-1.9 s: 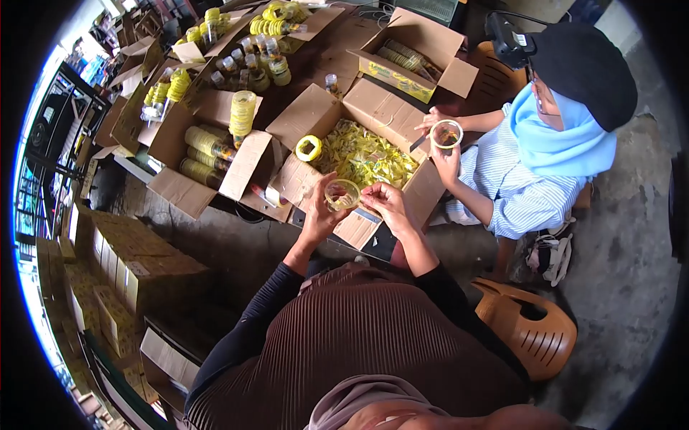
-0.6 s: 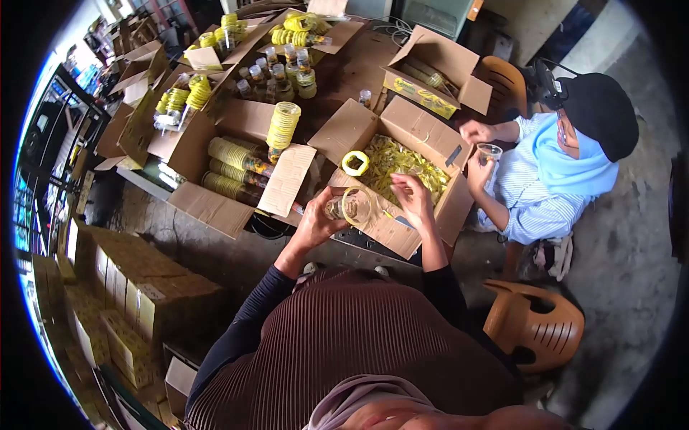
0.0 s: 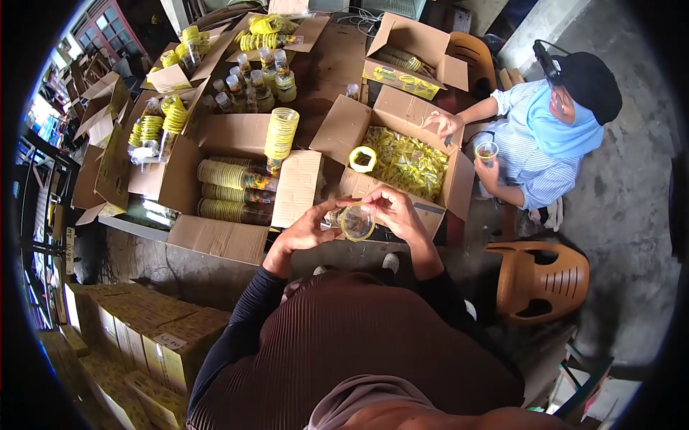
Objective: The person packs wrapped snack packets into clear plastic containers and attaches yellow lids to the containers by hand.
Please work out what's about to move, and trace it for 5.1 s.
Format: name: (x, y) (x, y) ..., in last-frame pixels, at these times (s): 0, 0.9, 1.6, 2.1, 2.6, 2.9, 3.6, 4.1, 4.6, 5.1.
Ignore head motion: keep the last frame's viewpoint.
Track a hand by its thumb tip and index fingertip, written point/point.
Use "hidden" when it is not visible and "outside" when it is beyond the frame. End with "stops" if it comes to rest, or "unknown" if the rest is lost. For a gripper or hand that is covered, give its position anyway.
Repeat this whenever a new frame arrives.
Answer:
clear plastic cup with thin yellow rim: (353, 221) (337, 229) (362, 233) (401, 223) (460, 221) (461, 216) (459, 192) (440, 174) (423, 167) (419, 167)
left hand: (342, 232)/(353, 199) (332, 214)/(338, 208) (355, 221)/(359, 210) (387, 200)/(400, 203) (463, 233)/(455, 206) (465, 229)/(451, 197) (454, 207)/(456, 172) (436, 190)/(438, 151) (424, 181)/(410, 150) (426, 179)/(410, 146)
right hand: (364, 204)/(365, 200) (353, 215)/(355, 215) (377, 221)/(382, 215) (416, 239)/(420, 224) (475, 226)/(477, 215) (475, 225)/(480, 214) (468, 206)/(468, 201) (448, 188)/(449, 184) (439, 176)/(444, 172) (445, 165)/(447, 163)

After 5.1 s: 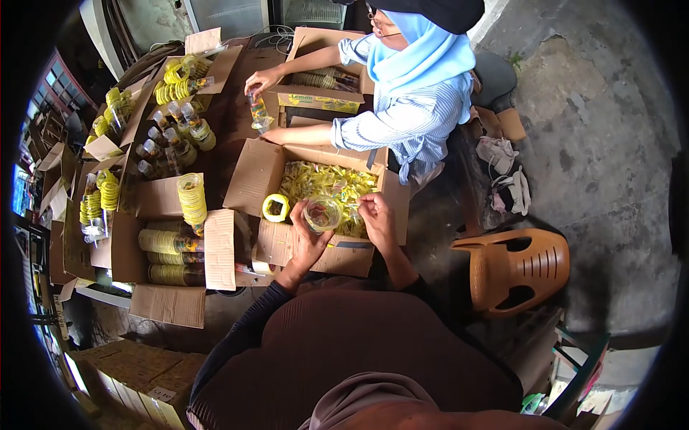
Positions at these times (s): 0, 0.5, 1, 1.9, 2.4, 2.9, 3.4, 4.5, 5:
clear plastic cup with thin yellow rim: (321, 215) (336, 219) (335, 218) (333, 228) (326, 229) (312, 212) (295, 210) (304, 223) (315, 227)
flat grey metal blade: (353, 245) (353, 245) (353, 245) (353, 245) (352, 239) (350, 212) hidden (343, 217) hidden
left hand: (334, 224)/(305, 196) (339, 233)/(328, 209) (324, 223)/(322, 200) (331, 218)/(333, 210) (320, 218)/(318, 212) (313, 220)/(316, 210) (307, 226)/(313, 212) (299, 218)/(295, 213) (310, 229)/(308, 221)
right hand: (358, 201)/(360, 197) (339, 199)/(334, 190) (339, 201)/(340, 200) (345, 214)/(346, 210) (354, 241)/(356, 229) (359, 217)/(361, 212) (344, 229)/(343, 222) (350, 225)/(353, 219) (346, 228)/(347, 223)

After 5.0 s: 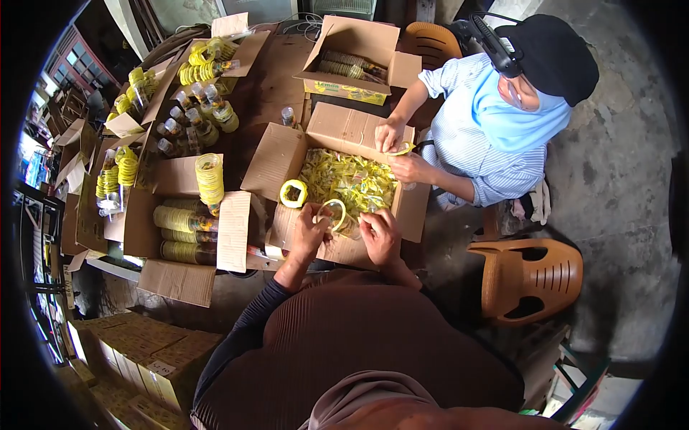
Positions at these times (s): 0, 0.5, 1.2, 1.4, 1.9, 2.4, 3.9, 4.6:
clear plastic cup with thin yellow rim: (331, 216) (330, 217) (316, 213) (330, 214) (357, 243) (382, 277) (364, 292) (320, 235)
flat grey metal blade: hidden hidden (354, 231) (362, 229) (366, 236) (374, 248) (376, 261) hidden
left hand: (325, 217)/(324, 209) (327, 219)/(320, 213) (307, 210)/(303, 204) (322, 206)/(319, 205) (351, 224)/(355, 227) (398, 284)/(385, 244) (370, 278)/(360, 254) (321, 256)/(317, 221)
right hand: (361, 220)/(363, 215) (353, 225)/(354, 220) (362, 237)/(369, 231) (366, 237)/(373, 231) (373, 249)/(370, 242) (406, 269)/(408, 265) (385, 267)/(389, 264) (337, 221)/(335, 221)

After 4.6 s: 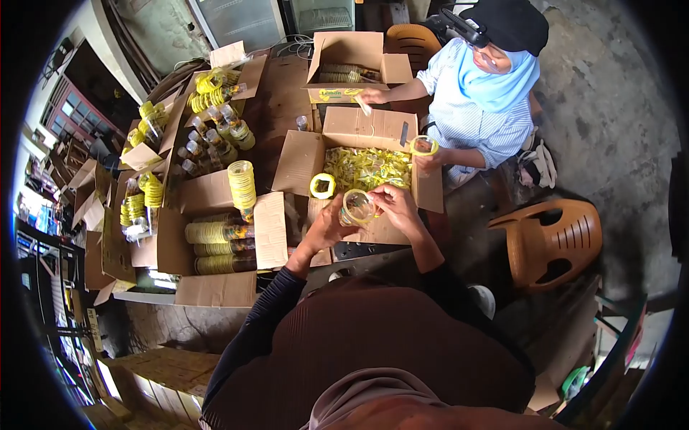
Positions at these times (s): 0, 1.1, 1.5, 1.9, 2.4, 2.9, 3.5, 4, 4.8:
clear plastic cup with thin yellow rim: (357, 207) (382, 199) (392, 196) (404, 193) (405, 202) (400, 192) (398, 197) (411, 205) (410, 195)
left hand: (362, 226)/(353, 195) (385, 213)/(372, 178) (395, 211)/(385, 179) (406, 209)/(399, 177) (402, 216)/(398, 183) (405, 207)/(392, 179) (405, 204)/(386, 187) (413, 216)/(398, 192) (419, 208)/(406, 183)
right hand: (370, 192)/(368, 194) (388, 184)/(388, 187) (402, 179)/(399, 183) (414, 179)/(412, 181) (418, 186)/(415, 192) (417, 188)/(415, 189) (406, 190)/(409, 191) (412, 189)/(413, 180) (418, 181)/(418, 177)

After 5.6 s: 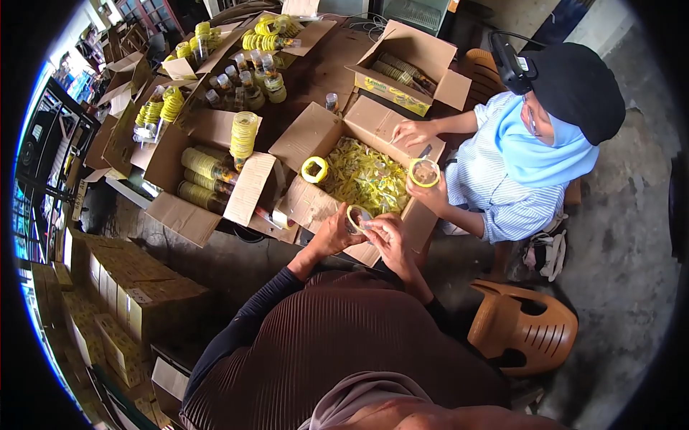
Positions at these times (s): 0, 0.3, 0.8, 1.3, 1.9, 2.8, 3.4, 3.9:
clear plastic cup with thin yellow rim: (357, 220) (337, 213) (314, 217) (301, 218) (296, 213) (296, 200) (285, 204) (289, 213)
left hand: (368, 238)/(354, 207) (340, 226)/(327, 193) (308, 228)/(315, 194) (293, 228)/(300, 195) (288, 214)/(290, 196) (291, 211)/(285, 180) (279, 211)/(274, 173) (281, 222)/(282, 189)
right hand: (366, 229)/(370, 221) (337, 219)/(340, 215) (307, 208)/(312, 211) (294, 220)/(295, 219) (294, 218)/(299, 218) (295, 217)/(305, 204) (288, 199)/(296, 196) (300, 206)/(301, 208)

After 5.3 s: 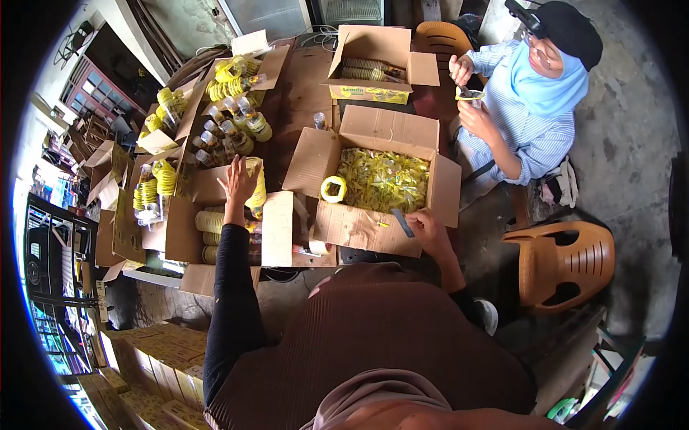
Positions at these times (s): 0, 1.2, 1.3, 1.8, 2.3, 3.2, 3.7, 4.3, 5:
clear plastic cup with wide yellow rim: (334, 189) (335, 187) (336, 185) (351, 187) (383, 198) (428, 202) (417, 214) (412, 232) (401, 222)
left hand: (260, 162)/(243, 155) (345, 197)/(339, 187) (343, 195)/(338, 186) (342, 188)/(337, 183) (365, 194)/(361, 192) (408, 225)/(390, 182) (423, 232)/(414, 199) (408, 250)/(414, 232) (398, 235)/(396, 205)
right hand: (411, 221)/(410, 213) (409, 251)/(410, 245) (411, 247)/(413, 242) (408, 227)/(409, 216) (400, 216)/(405, 192) (433, 216)/(439, 193) (434, 207)/(441, 198) (416, 227)/(422, 219) (441, 190)/(444, 191)

